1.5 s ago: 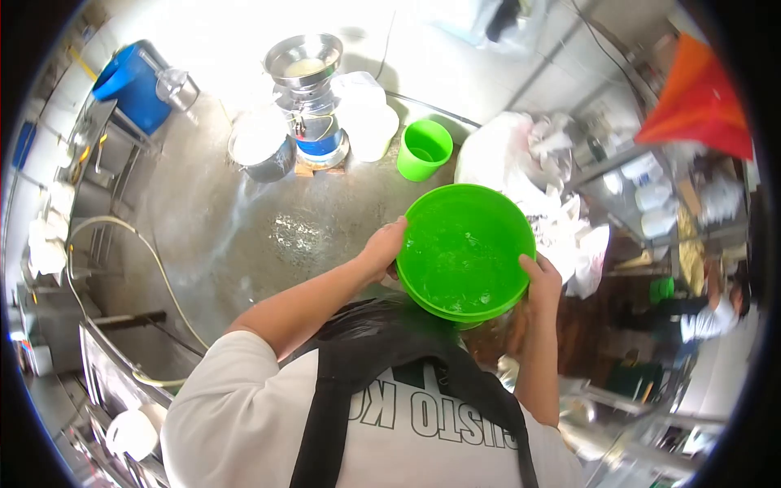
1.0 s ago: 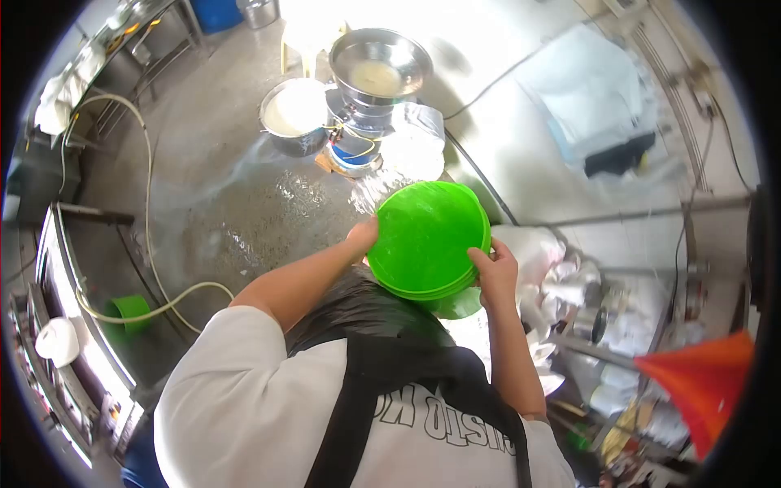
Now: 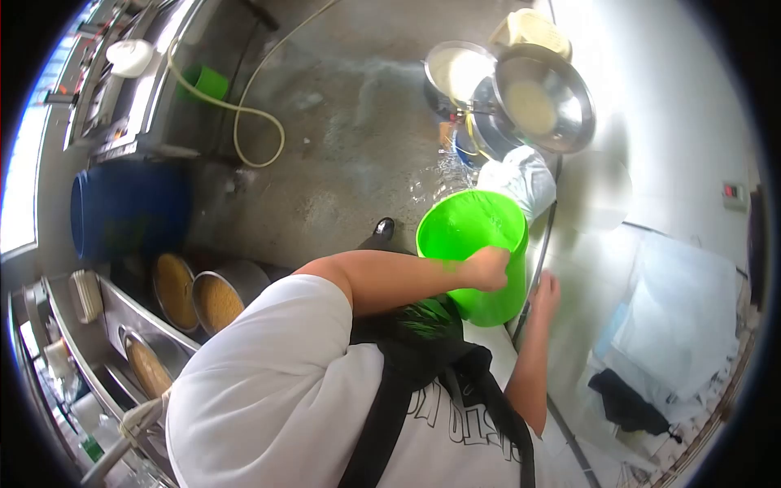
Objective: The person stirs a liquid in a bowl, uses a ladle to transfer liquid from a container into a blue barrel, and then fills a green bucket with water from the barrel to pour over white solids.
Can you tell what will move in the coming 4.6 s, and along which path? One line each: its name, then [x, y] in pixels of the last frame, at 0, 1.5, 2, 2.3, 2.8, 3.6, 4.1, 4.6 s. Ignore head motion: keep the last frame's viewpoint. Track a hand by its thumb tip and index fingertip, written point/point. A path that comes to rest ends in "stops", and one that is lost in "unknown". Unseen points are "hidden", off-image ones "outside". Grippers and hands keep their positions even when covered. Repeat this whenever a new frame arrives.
large green plastic bucket: [476, 254] [295, 252] [439, 266] [301, 149] [205, 187] [216, 94] outside outside
left hand: [497, 275]/[495, 266] [326, 262]/[312, 261] [415, 214]/[412, 213] [238, 115]/[247, 116] [203, 177]/[197, 182] [241, 74]/[230, 85] outside outside
right hand: [538, 273]/[545, 275] [475, 278]/[477, 280] [471, 274]/[476, 253] [402, 134]/[391, 150] [383, 133]/[392, 137] outside outside outside

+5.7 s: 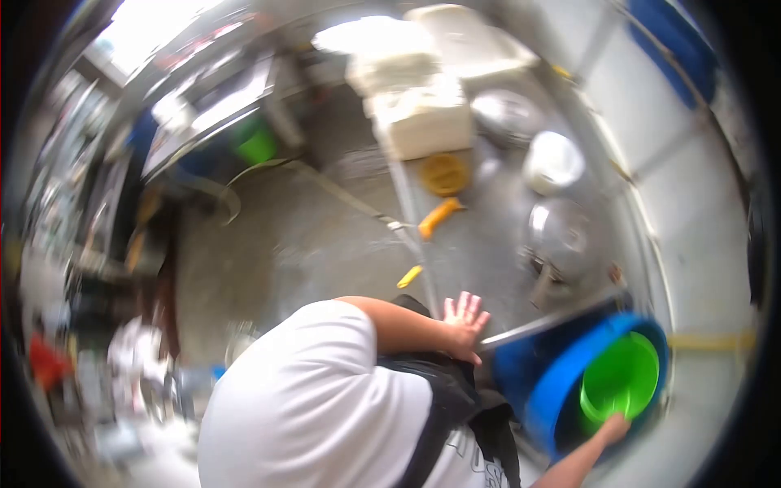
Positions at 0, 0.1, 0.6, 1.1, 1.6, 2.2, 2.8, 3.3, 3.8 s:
large green plastic bucket: [620, 381] [597, 380] [599, 367] hidden hidden [598, 400] [543, 451] [480, 441] [605, 401]
left hand: [476, 359]/[485, 309] [479, 363]/[485, 309] [464, 356]/[484, 312] [464, 349]/[483, 312] [466, 345]/[485, 312] [469, 340]/[481, 315] [404, 408]/[399, 397] [356, 398]/[351, 391] [326, 404]/[319, 393]
right hand: [618, 410]/[616, 412] [609, 391]/[616, 391] [575, 358]/[584, 355] [564, 360]/[571, 358] [561, 377]/[565, 377] [593, 433]/[592, 432] [565, 455]/[590, 435] [460, 405]/[482, 382] [624, 427]/[625, 425]

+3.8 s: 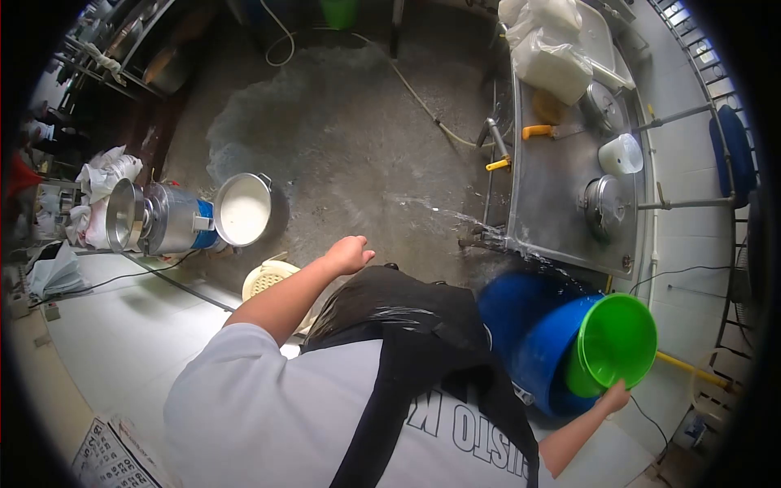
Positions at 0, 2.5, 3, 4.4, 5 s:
large green plastic bucket: [613, 345] [597, 260] [362, 187] [305, 58] [265, 202]
left hand: [373, 252]/[364, 240] [544, 212]/[541, 234] [300, 175]/[299, 196] [267, 61]/[272, 73] [276, 279]/[295, 278]
right hand: [625, 371]/[620, 375] [645, 331]/[653, 316] [433, 183]/[428, 159] [320, 75]/[322, 66] [255, 192]/[253, 188]

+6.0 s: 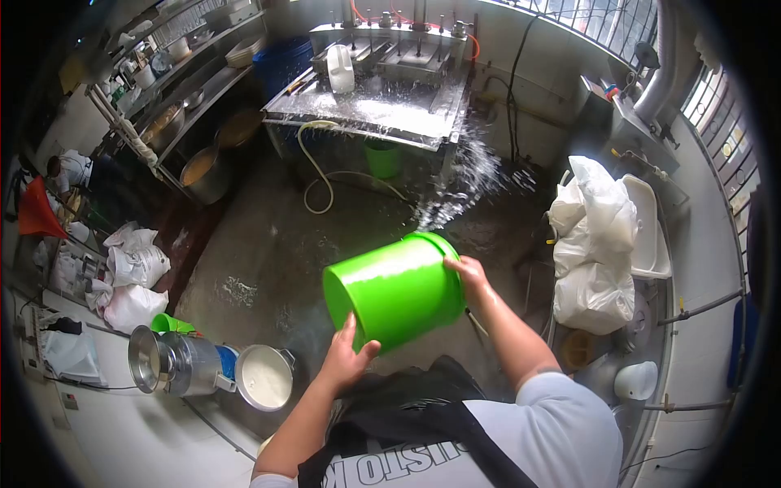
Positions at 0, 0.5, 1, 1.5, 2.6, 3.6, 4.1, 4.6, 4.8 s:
large green plastic bucket: [394, 293] [421, 292] [431, 290] [334, 222] [187, 283] hidden hidden hidden hidden
white plastic jug scoop: [340, 68] [340, 68] [340, 68] [340, 68] [340, 68] [317, 67] [237, 76] [269, 42] [285, 56]
left hand: [381, 344]/[350, 308] [283, 348]/[275, 338] [238, 354]/[241, 356] [214, 278]/[211, 283] [177, 293]/[181, 297] [197, 137]/[198, 140] [195, 104]/[191, 102] [187, 103]/[180, 104] [188, 102]/[180, 105]
right hand: [446, 257]/[444, 261] [419, 299]/[434, 289] [421, 311]/[430, 299] [330, 229]/[331, 222] [263, 150]/[268, 145] [321, 55]/[329, 55] [241, 66]/[246, 67] [273, 42]/[273, 41] [286, 53]/[289, 50]

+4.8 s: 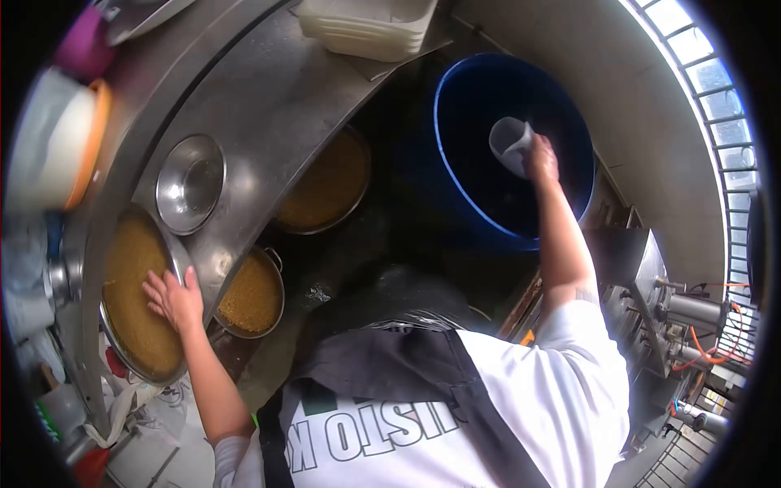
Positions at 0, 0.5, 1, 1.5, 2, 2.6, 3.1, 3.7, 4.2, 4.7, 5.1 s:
white plastic jug scoop: [512, 145] [496, 200] [488, 179] [471, 139] [525, 111] [504, 92] [500, 160] [495, 156] [485, 149] [325, 401] [255, 449]
left hand: [189, 268]/[165, 268] [187, 268]/[158, 271] [187, 267]/[158, 268] [181, 273]/[163, 271] [179, 275]/[163, 271] [180, 272]/[164, 271] [182, 267]/[162, 271] [183, 265]/[161, 272] [197, 308]/[162, 310] [317, 428]/[318, 427] [356, 451]/[364, 451]
right hand: [525, 148]/[532, 138] [475, 200]/[483, 191] [434, 167]/[438, 165] [480, 125]/[488, 126] [480, 29]/[493, 31] [463, 50]/[476, 43] [480, 169]/[487, 164] [425, 167]/[428, 169] [501, 125]/[501, 126] [359, 421]/[356, 396] [248, 462]/[243, 454]

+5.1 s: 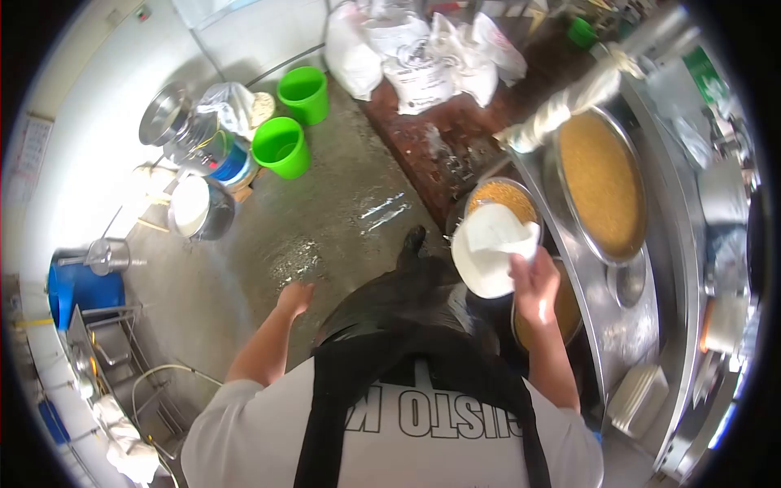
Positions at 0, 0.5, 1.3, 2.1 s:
white plastic jug scoop: [492, 250] [343, 106] [391, 104] [448, 252]
left hand: [311, 287]/[303, 292] [282, 315]/[279, 326] [242, 186]/[236, 196] [314, 93]/[307, 95]
right hand: [514, 255]/[519, 250] [339, 87]/[350, 95] [425, 108]/[417, 107] [449, 255]/[452, 258]

